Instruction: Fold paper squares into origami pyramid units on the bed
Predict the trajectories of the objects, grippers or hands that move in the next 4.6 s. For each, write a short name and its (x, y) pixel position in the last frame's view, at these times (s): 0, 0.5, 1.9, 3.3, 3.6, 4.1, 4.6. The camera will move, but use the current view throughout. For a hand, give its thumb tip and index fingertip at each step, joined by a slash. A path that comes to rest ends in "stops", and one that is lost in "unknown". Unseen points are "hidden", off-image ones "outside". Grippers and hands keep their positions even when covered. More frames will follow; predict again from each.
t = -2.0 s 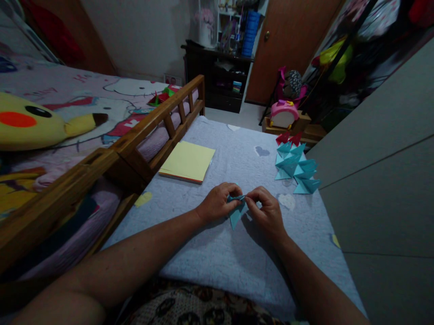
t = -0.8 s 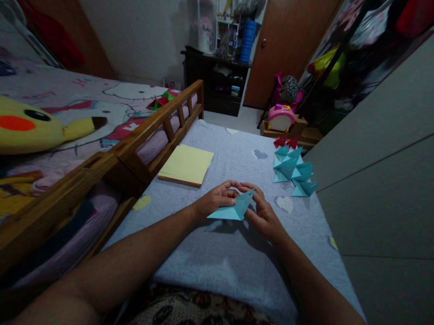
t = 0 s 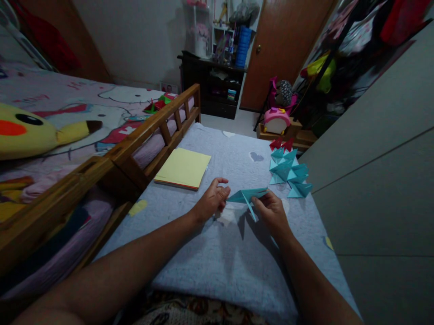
teal origami pyramid unit: (247, 198) (243, 201) (309, 202) (306, 204) (306, 205) stops
left hand: (232, 188)/(228, 183) (236, 201)/(242, 192) (240, 207)/(240, 197) (238, 210)/(239, 204) (239, 211)/(239, 204) (238, 213)/(239, 206) (213, 175)/(215, 174)
right hand: (252, 197)/(252, 198) (247, 200)/(245, 200) (315, 206)/(314, 206) (314, 208)/(311, 206) (316, 211)/(316, 206) (316, 209)/(313, 206) (280, 215)/(275, 211)

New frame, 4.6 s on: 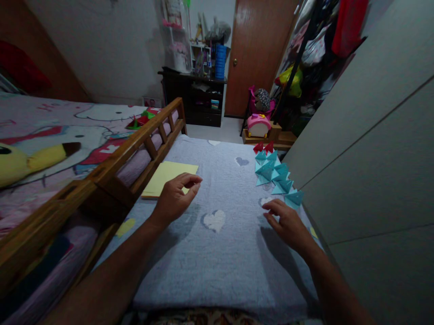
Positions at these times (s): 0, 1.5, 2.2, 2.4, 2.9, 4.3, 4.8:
left hand: (199, 184)/(202, 183) (172, 178)/(175, 174) (173, 179)/(178, 177) (189, 193)/(188, 182) (173, 186)/(181, 180) (184, 204)/(188, 186) (186, 198)/(187, 189)
right hand: (267, 213)/(262, 211) (183, 205)/(184, 182) (186, 197)/(183, 198) (195, 188)/(191, 189) (196, 187)/(188, 180) (201, 185)/(193, 180) (218, 216)/(211, 212)

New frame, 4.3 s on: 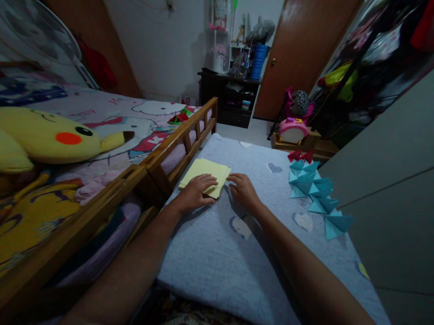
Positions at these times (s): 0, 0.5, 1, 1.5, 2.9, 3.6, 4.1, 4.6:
yellow paper square: (207, 174) (207, 173) (210, 173) (238, 189) (252, 217) (251, 214) stops
left hand: (214, 202)/(219, 185) (216, 197)/(218, 188) (211, 187)/(216, 189) (229, 198)/(234, 202) (240, 223)/(243, 218) (237, 216)/(241, 215) (237, 214)/(241, 213) (247, 232)/(255, 222)
right hand: (231, 186)/(224, 180) (248, 222)/(241, 216) (250, 221)/(244, 217) (252, 216)/(258, 193) (264, 225)/(269, 233) (264, 219)/(262, 219) (265, 219)/(261, 216) (264, 217)/(261, 215)

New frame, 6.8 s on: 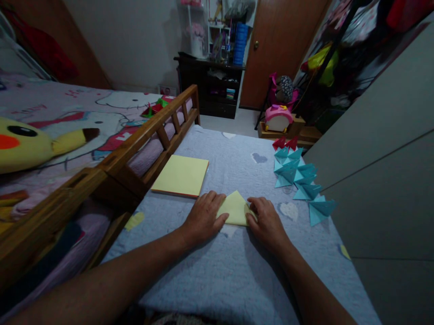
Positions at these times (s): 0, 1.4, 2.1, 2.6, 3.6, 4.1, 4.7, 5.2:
yellow paper square: (235, 209) (233, 219) (234, 222) stops
left hand: (226, 213)/(226, 200) (225, 219)/(229, 197) (228, 212)/(226, 219) (229, 213)/(225, 223) stops
right hand: (250, 214)/(246, 203) (247, 223)/(241, 203) (244, 215)/(246, 223) stops

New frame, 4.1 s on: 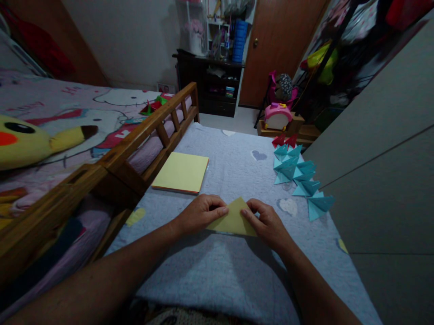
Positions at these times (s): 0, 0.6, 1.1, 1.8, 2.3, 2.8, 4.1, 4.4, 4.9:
left hand: (230, 209)/(227, 219) (230, 210)/(227, 219) (230, 209)/(227, 220) (228, 208)/(226, 218) (225, 207)/(222, 216) (223, 207)/(220, 214) (231, 212)/(223, 214) stops
right hand: (243, 209)/(245, 219) (243, 209)/(245, 219) (243, 208)/(246, 219) (242, 208)/(245, 219) (239, 206)/(238, 212) (239, 206)/(238, 210) (241, 209)/(243, 215) stops

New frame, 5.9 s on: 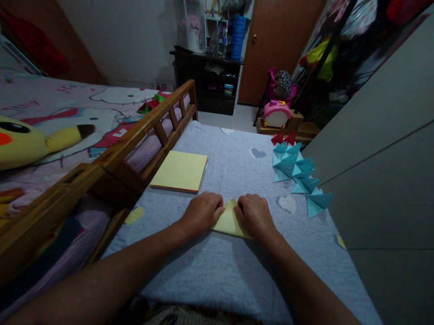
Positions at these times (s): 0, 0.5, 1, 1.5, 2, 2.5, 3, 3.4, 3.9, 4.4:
yellow paper square: (230, 221) (231, 222) (235, 221) (232, 217) (230, 212) (229, 212) (226, 217) (224, 217) (225, 217) (231, 220)
left hand: (222, 208)/(220, 210) (227, 211)/(226, 214) (231, 236)/(231, 221) (232, 267)/(236, 224) (235, 280)/(235, 224) (225, 282)/(232, 228) (201, 266)/(213, 230) (185, 247)/(192, 227) (205, 247)/(215, 235) (204, 247)/(214, 235)
right hand: (237, 206)/(239, 209) (238, 207)/(241, 206) (238, 206)/(240, 206) (237, 206)/(240, 205) (242, 232)/(227, 225) (238, 237)/(229, 234) (232, 243)/(222, 231) (226, 248)/(220, 231) (221, 253)/(216, 230) (246, 261)/(241, 238)

